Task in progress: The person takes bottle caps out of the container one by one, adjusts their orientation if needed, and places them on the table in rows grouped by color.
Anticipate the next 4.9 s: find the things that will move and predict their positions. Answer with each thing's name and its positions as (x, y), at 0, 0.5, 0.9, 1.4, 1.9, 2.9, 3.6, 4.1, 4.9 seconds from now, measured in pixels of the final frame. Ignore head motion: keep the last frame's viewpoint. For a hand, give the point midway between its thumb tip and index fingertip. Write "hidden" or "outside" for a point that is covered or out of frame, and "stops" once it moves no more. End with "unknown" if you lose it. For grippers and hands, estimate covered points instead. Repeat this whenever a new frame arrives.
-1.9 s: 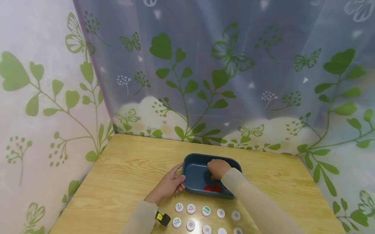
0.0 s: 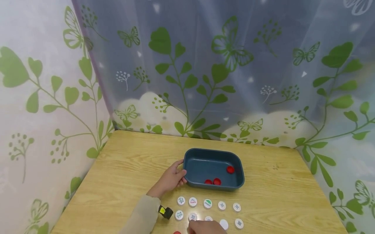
red bottle cap: (230, 170) (230, 170) (230, 169) (230, 168) (228, 168) (225, 170) (212, 227) hidden hidden
right hand: (188, 232) (189, 228) (218, 174) (227, 165) (226, 167) (222, 171) (205, 223) outside (207, 221)

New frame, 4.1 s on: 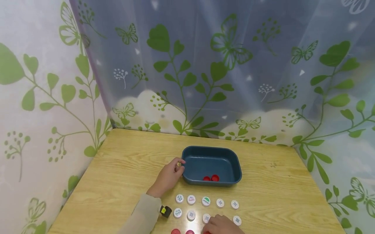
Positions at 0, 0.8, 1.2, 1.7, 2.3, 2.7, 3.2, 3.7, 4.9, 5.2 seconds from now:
red bottle cap: (206, 179) (206, 179) (206, 179) (206, 176) (206, 173) (206, 170) (214, 184) (226, 203) outside outside
right hand: (202, 232) (205, 219) (213, 163) (207, 173) (205, 175) (205, 170) (204, 163) (220, 200) (217, 231) (220, 194)

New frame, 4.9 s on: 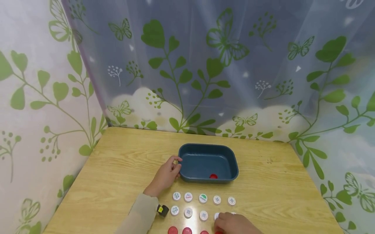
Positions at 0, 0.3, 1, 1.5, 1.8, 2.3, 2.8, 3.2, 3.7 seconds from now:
red bottle cap: (213, 176) (213, 176) (213, 176) hidden hidden hidden hidden (228, 196) outside
right hand: (214, 228) (217, 192) (211, 167) (211, 173) (212, 169) (209, 168) (210, 170) (223, 195) (230, 228)

